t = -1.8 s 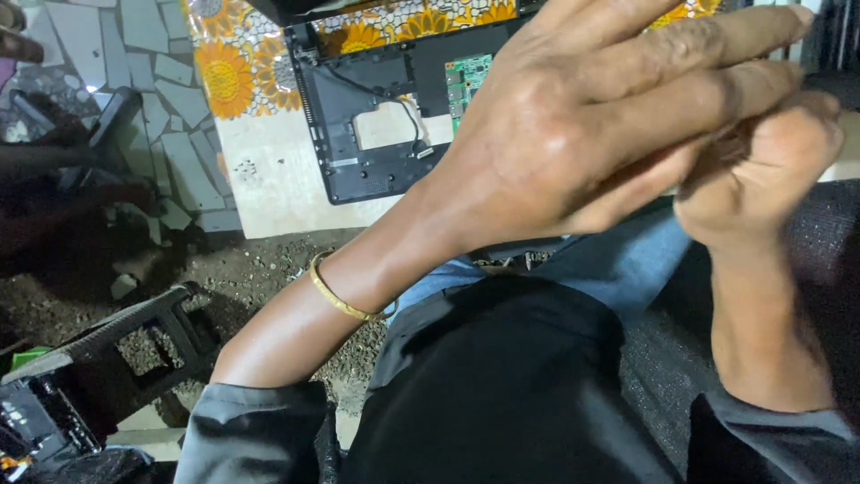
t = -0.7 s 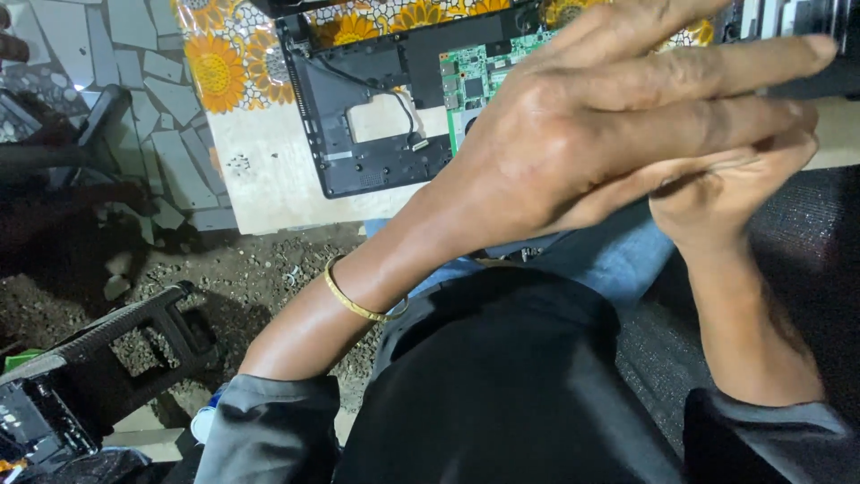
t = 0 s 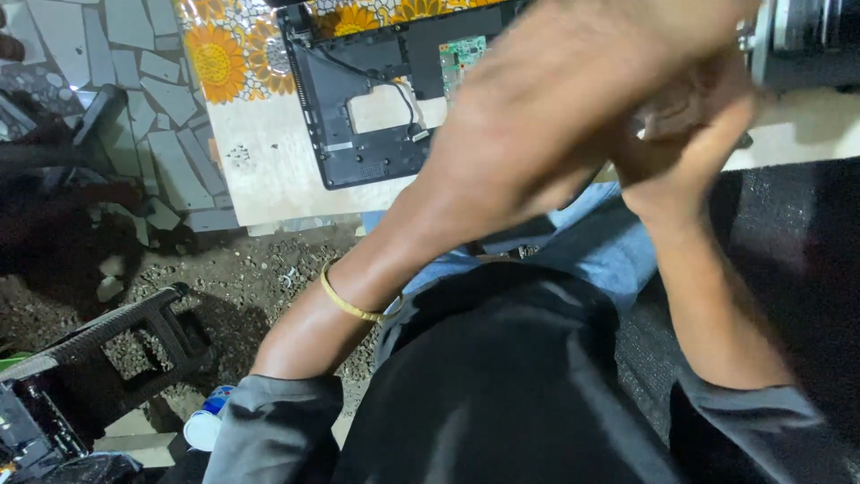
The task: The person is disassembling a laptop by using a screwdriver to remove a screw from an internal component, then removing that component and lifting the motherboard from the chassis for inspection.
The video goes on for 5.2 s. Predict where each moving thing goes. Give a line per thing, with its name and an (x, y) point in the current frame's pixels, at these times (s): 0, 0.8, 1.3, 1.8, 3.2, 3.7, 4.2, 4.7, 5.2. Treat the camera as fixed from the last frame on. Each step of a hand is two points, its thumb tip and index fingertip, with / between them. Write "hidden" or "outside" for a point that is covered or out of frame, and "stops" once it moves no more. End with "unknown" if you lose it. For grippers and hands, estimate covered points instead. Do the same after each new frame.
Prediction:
green laptop motherboard with fan: (464, 59) (517, 85) (471, 119) (447, 165) (441, 186) (303, 194) (379, 177) (410, 143) (405, 141)
thin black wire with small connector: hidden hidden hidden hidden hidden (473, 123) (490, 121) (507, 93) (500, 90)
small blue object: hidden (281, 218) (338, 248) hidden hidden hidden hidden hidden hidden
left hand: (611, 132)/(648, 56) (298, 184)/(306, 180) (373, 207)/(351, 157) (380, 228)/(411, 198) (409, 225)/(396, 196) (280, 242)/(259, 214) (348, 215)/(340, 194) (388, 196)/(373, 170) (388, 195)/(369, 169)
right hand: (584, 97)/(626, 50) (551, 125)/(571, 98) (538, 152)/(543, 125) (518, 179)/(512, 161) (501, 215)/(500, 192) (469, 134)/(465, 123) (501, 119)/(504, 109) (518, 85)/(520, 74) (506, 85)/(512, 73)

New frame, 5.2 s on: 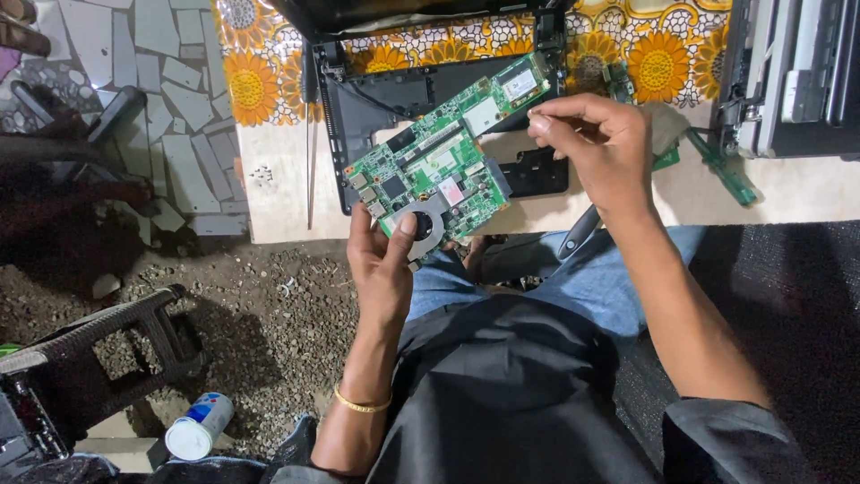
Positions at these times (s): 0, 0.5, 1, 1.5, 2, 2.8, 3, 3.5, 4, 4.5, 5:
green laptop motherboard with fan: (433, 168) (426, 163) (428, 164) (432, 163) (427, 163) (442, 159) (446, 162) (448, 160) (446, 160) (446, 161) (455, 162)
thin black wire with small connector: (525, 126) (538, 117) (523, 120) (522, 114) (517, 119) (524, 107) (532, 105) (533, 105) (531, 105) (529, 106) (523, 111)
left hand: (410, 218)/(392, 191) (405, 220)/(390, 191) (408, 221)/(392, 191) (414, 220)/(399, 200) (411, 220)/(395, 195) (426, 224)/(405, 194) (430, 228)/(410, 191) (431, 225)/(407, 188) (430, 224)/(410, 194) (431, 227)/(410, 210) (442, 227)/(425, 222)
right hand: (533, 122)/(539, 112) (544, 121)/(551, 105) (537, 115)/(535, 106) (541, 108)/(526, 112) (530, 120)/(533, 106) (543, 107)/(543, 102) (550, 103)/(553, 103) (552, 105)/(555, 103) (548, 103)/(549, 101) (546, 102)/(544, 101) (540, 104)/(542, 97)

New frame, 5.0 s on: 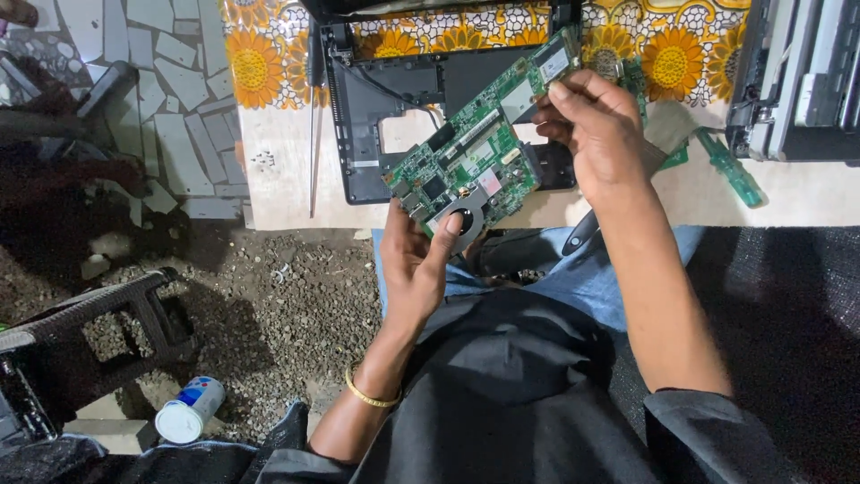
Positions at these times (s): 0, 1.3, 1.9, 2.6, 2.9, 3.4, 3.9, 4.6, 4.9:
green laptop motherboard with fan: (470, 151) (414, 143) (444, 147) (463, 149) (470, 152) (467, 147) (463, 144) (434, 136) (435, 140)
thin black wire with small connector: (540, 102) (510, 126) (533, 113) (550, 94) (549, 94) (546, 99) (548, 107) (525, 140) (525, 140)
left hand: (455, 217)/(436, 211) (404, 212)/(383, 187) (429, 216)/(405, 181) (445, 221)/(427, 197) (450, 222)/(432, 198) (451, 222)/(430, 195) (447, 216)/(426, 192) (420, 209)/(399, 199) (425, 211)/(399, 182)
right hand: (557, 95)/(560, 89) (539, 136)/(539, 119) (549, 108)/(544, 94) (564, 87)/(554, 96) (561, 87)/(560, 86) (554, 95)/(571, 80) (552, 109)/(562, 85) (662, 43)/(658, 31) (564, 98)/(574, 79)

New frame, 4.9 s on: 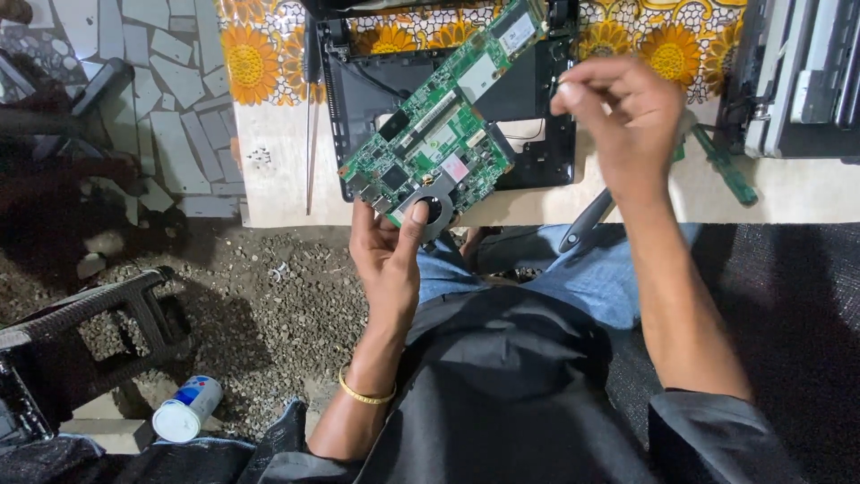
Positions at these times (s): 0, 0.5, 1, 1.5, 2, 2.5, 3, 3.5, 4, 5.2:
green laptop motherboard with fan: (433, 137) (441, 145) (451, 146) (453, 147) (457, 147) (458, 147) (464, 146) (469, 146) (464, 150) (451, 149)
thin black wire with small connector: (524, 137) (520, 123) (538, 110) stops
left hand: (423, 209)/(397, 180) (427, 214)/(404, 192) (433, 214)/(416, 195) (435, 218)/(417, 193) (440, 219)/(423, 199) (443, 222)/(421, 190) (450, 222)/(429, 196) (453, 223)/(433, 208) (447, 224)/(426, 197) (435, 223)/(413, 194)
right hand: (562, 95)/(572, 76) (531, 112)/(525, 107) (557, 88)/(554, 73) (582, 72)/(572, 77) (578, 70)/(568, 68) (567, 74)/(566, 73) (570, 73)/(564, 61) (569, 72)/(561, 71) (575, 74)/(561, 86) (556, 92)/(566, 87)

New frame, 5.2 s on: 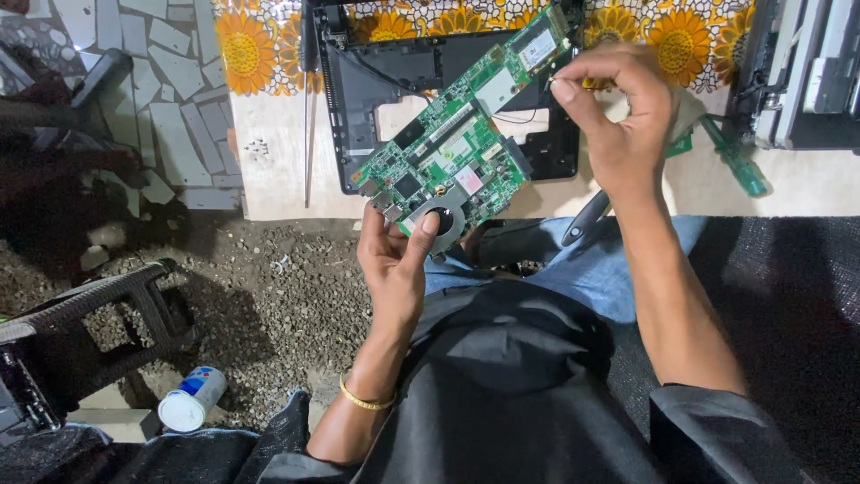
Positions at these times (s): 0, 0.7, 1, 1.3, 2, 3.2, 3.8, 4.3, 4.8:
green laptop motherboard with fan: (449, 145) (460, 145) (460, 146) (460, 151) stops
left hand: (433, 220)/(411, 190) (443, 220)/(419, 189) (444, 222)/(421, 193) (444, 227)/(422, 193) (454, 230)/(436, 207) (446, 225)/(422, 190) (450, 229)/(433, 199) (453, 229)/(431, 196) (453, 229)/(425, 191)
right hand: (557, 85)/(567, 80) (584, 66)/(578, 68) (581, 69)/(575, 65) (574, 69)/(573, 72) (568, 80)/(559, 67) (575, 81)/(572, 75) (574, 82)/(563, 82) (572, 79)/(564, 74) (571, 71)/(561, 65)

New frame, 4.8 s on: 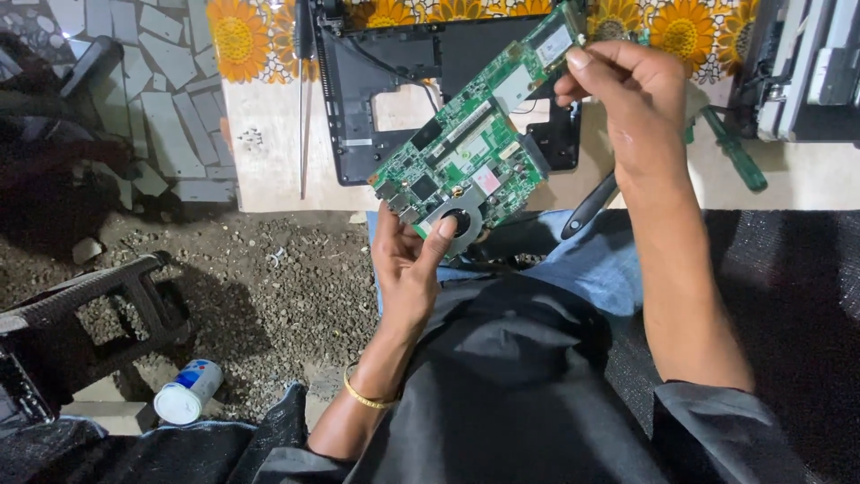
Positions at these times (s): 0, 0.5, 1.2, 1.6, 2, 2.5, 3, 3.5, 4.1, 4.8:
green laptop motherboard with fan: (468, 145) (475, 152) (511, 169) (512, 164) (505, 162) (514, 163) (514, 163) (522, 166) (514, 169) (450, 180)
thin black wire with small connector: (535, 104) (538, 103) (541, 106) (532, 112) (528, 115) (530, 114) (534, 109) (531, 106) (529, 104) (501, 118)
left hand: (453, 224)/(424, 184) (440, 223)/(438, 206) (519, 134)/(502, 143) (512, 127)/(506, 89) (512, 115)/(499, 119) (517, 114)/(498, 116) (520, 111)/(499, 107) (521, 114)/(503, 113) (512, 111)/(491, 105) (446, 137)/(445, 94)
right hand: (576, 61)/(565, 55) (584, 69)/(573, 62) (553, 81)/(559, 85) (544, 104)/(547, 97) (539, 109)/(548, 104) (541, 100)/(548, 99) (539, 92)/(550, 93) (541, 85)/(548, 90) (537, 86)/(542, 85) (520, 69)/(520, 58)

